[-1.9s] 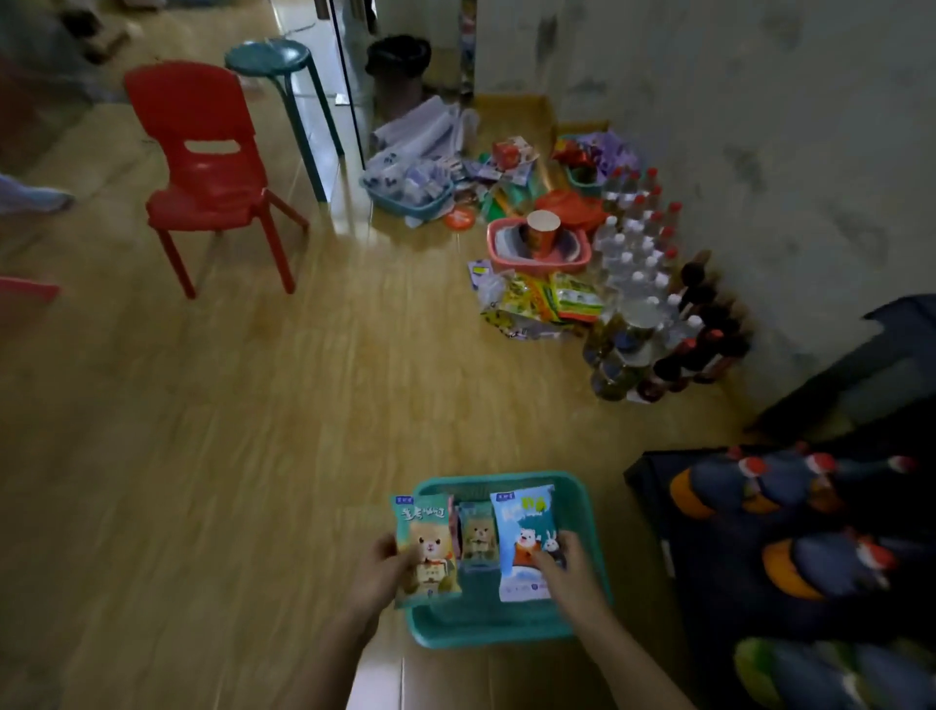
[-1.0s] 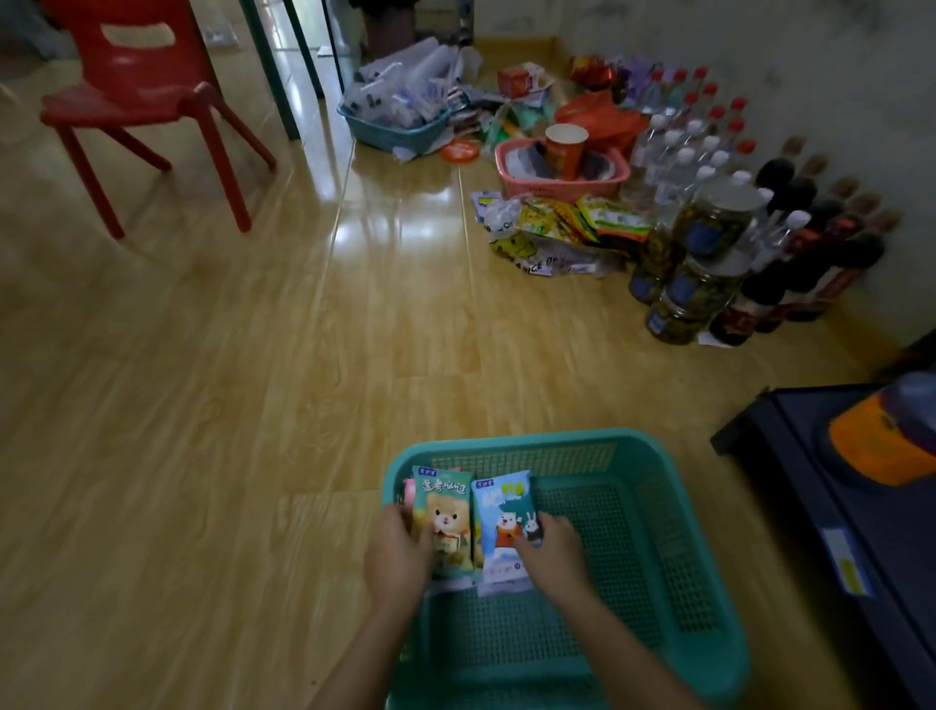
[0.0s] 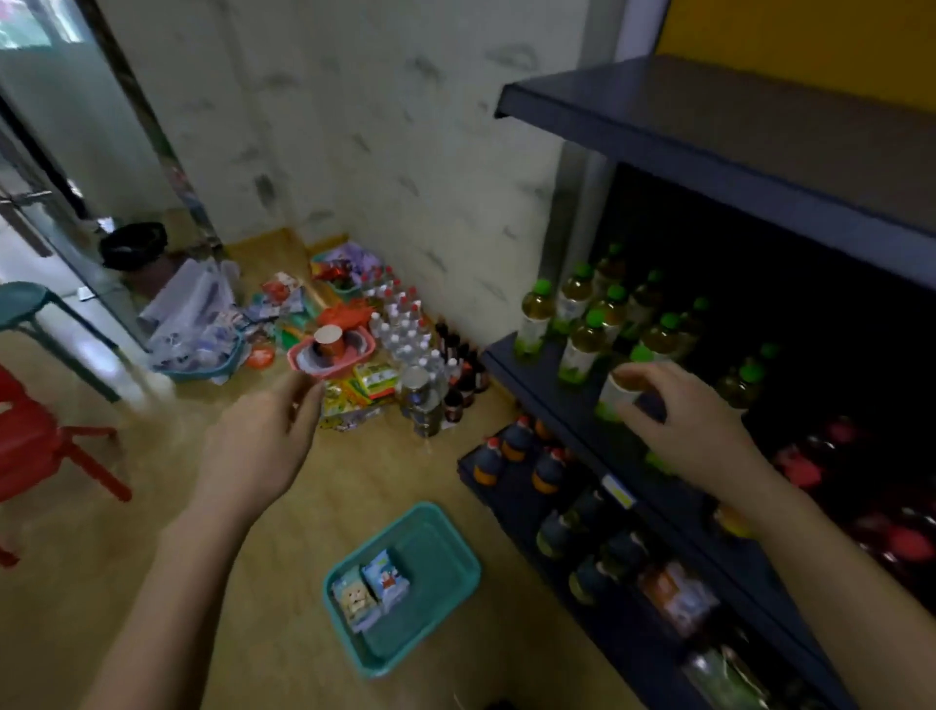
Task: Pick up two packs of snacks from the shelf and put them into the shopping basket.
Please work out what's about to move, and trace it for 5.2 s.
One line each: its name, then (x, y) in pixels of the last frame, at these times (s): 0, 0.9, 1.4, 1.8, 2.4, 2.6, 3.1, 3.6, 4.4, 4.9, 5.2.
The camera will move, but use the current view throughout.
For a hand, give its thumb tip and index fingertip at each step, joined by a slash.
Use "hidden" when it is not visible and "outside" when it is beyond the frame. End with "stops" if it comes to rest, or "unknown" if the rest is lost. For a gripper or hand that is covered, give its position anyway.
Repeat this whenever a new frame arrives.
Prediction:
white and purple snack pack: hidden outside outside outside outside outside outside outside (270, 612) (321, 604) (337, 603)
green bear snack pack: hidden hidden hidden hidden hidden hidden hidden outside (352, 546) (364, 568) (365, 581)
left hand: (324, 381)/(323, 386) outside unknown

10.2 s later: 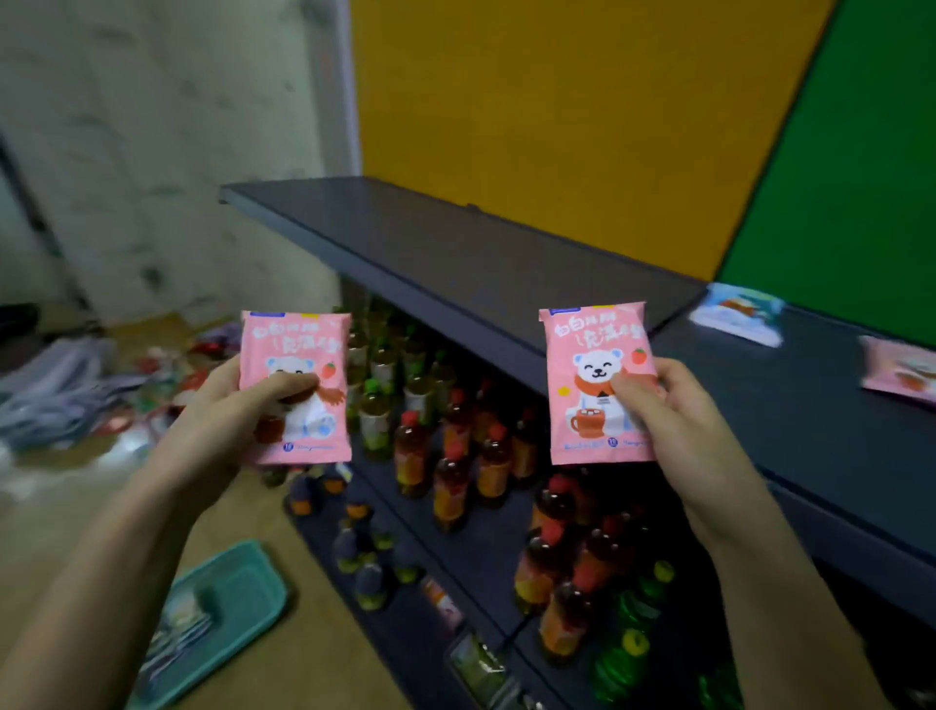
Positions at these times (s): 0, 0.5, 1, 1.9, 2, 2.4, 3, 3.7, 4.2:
pink bear snack pack: (295, 386) outside outside (114, 622) (123, 627) (129, 633) stops
pink bear snack pack: (598, 382) (188, 493) (109, 502) (168, 596) (172, 601) (170, 610) stops
left hand: (323, 381)/(316, 372) outside outside (111, 624)/(105, 626) (120, 628)/(115, 631) (125, 633)/(114, 637) (45, 541)/(45, 546) (12, 354)/(6, 358) (252, 407)/(251, 404)
right hand: (609, 372)/(605, 367) (175, 485)/(178, 485) (101, 496)/(103, 496) (172, 593)/(173, 594) (176, 599)/(180, 599) (178, 608)/(184, 602) (150, 499)/(151, 499) (181, 359)/(193, 355) (357, 630)/(388, 613)

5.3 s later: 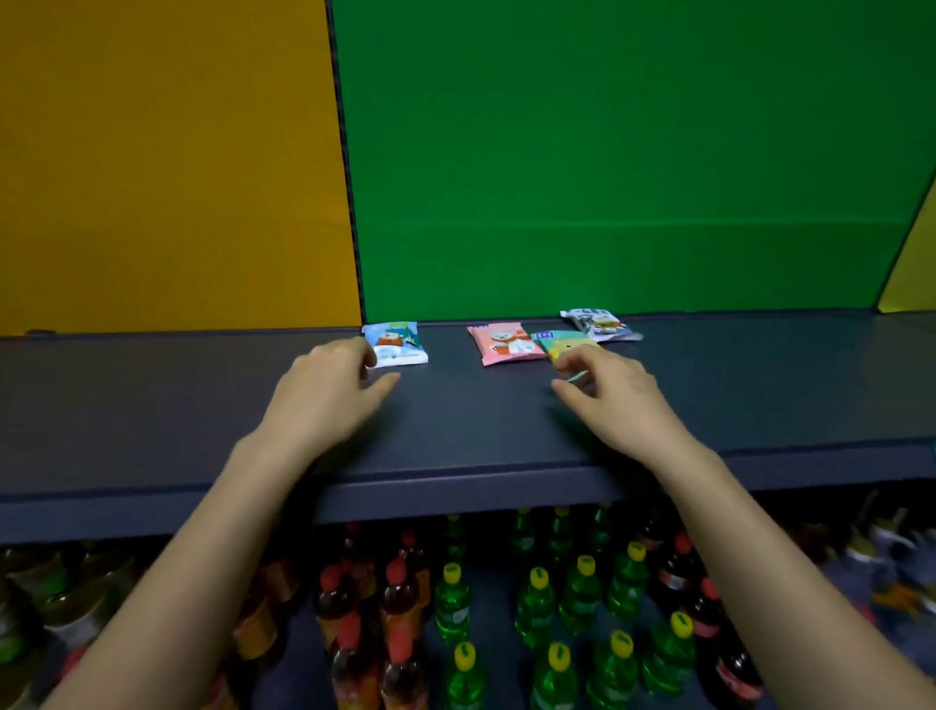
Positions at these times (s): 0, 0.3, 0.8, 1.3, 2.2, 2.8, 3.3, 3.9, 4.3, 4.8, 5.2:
blue bear snack pack: (395, 344) (399, 342) (391, 338) (283, 397) hidden hidden hidden outside outside outside outside
pink bear snack pack: (505, 343) (490, 337) (485, 342) (474, 343) hidden outside outside outside outside outside outside
left hand: (393, 371)/(371, 372) (403, 331)/(369, 348) (409, 341)/(385, 344) (275, 387)/(267, 385) unknown
right hand: (552, 381)/(551, 367) (509, 330)/(529, 336) (475, 343)/(508, 337) (478, 340)/(488, 344) unknown

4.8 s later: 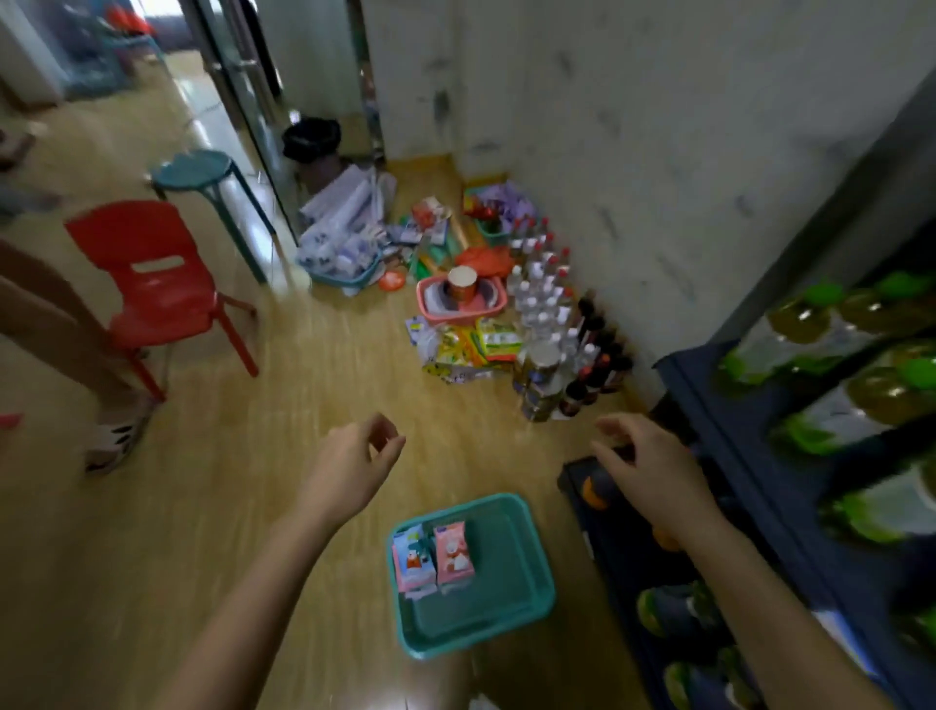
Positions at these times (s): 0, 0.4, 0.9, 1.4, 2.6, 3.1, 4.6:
left hand: (402, 432)/(395, 438) (538, 377)/(515, 382) unknown
right hand: (594, 436)/(596, 416) outside unknown

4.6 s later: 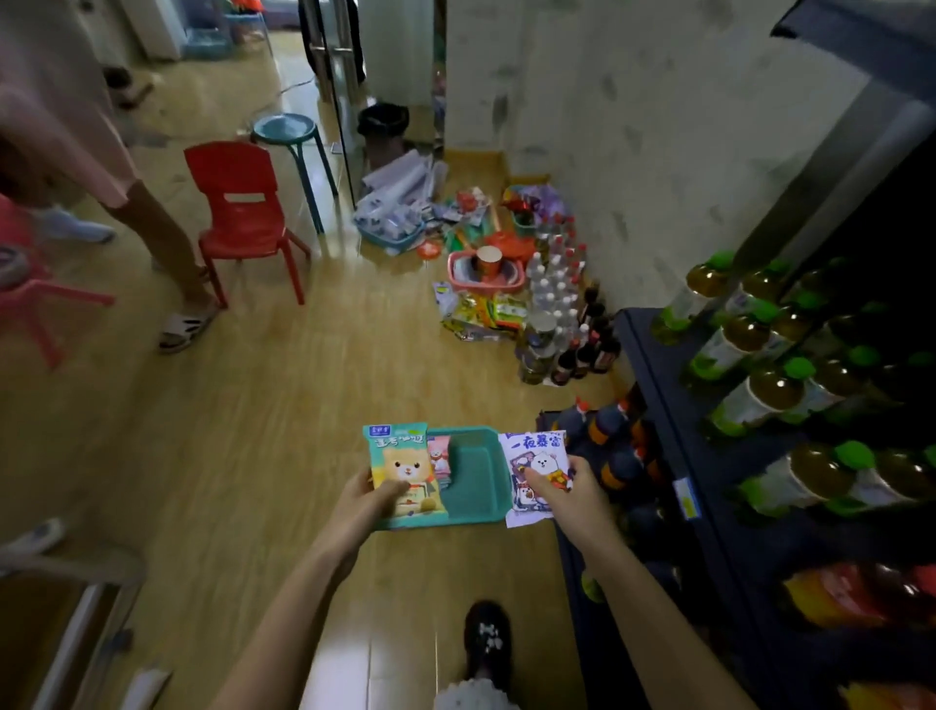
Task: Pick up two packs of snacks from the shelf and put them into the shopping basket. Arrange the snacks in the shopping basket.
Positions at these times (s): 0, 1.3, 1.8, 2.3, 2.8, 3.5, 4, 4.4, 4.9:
pink bear snack pack: hidden (460, 460) (460, 460) (460, 460) (460, 460) (451, 458) (448, 456) (446, 450) (433, 446)
pink bear snack pack: hidden (467, 463) (467, 463) (467, 463) (466, 464) (459, 457) (455, 455) (454, 448) (442, 445)
green bear snack pack: (405, 474) (458, 490) (460, 495) stops
white and purple snack pack: (535, 476) (479, 473) (478, 486) (471, 491) stops
left hand: (405, 486)/(408, 473) (457, 499)/(457, 489) (458, 503)/(458, 496) (455, 505)/(451, 508) (444, 462)/(437, 456) (445, 464)/(437, 466) (440, 463)/(438, 463) (439, 459)/(436, 457) (423, 466)/(428, 456)
right hand: (523, 470)/(544, 462) (483, 473)/(487, 469) (484, 486)/(491, 477) (478, 485)/(485, 473) (462, 464)/(465, 470) (452, 457)/(449, 460) (451, 452)/(447, 457) (450, 446)/(447, 452) (435, 444)/(434, 447)

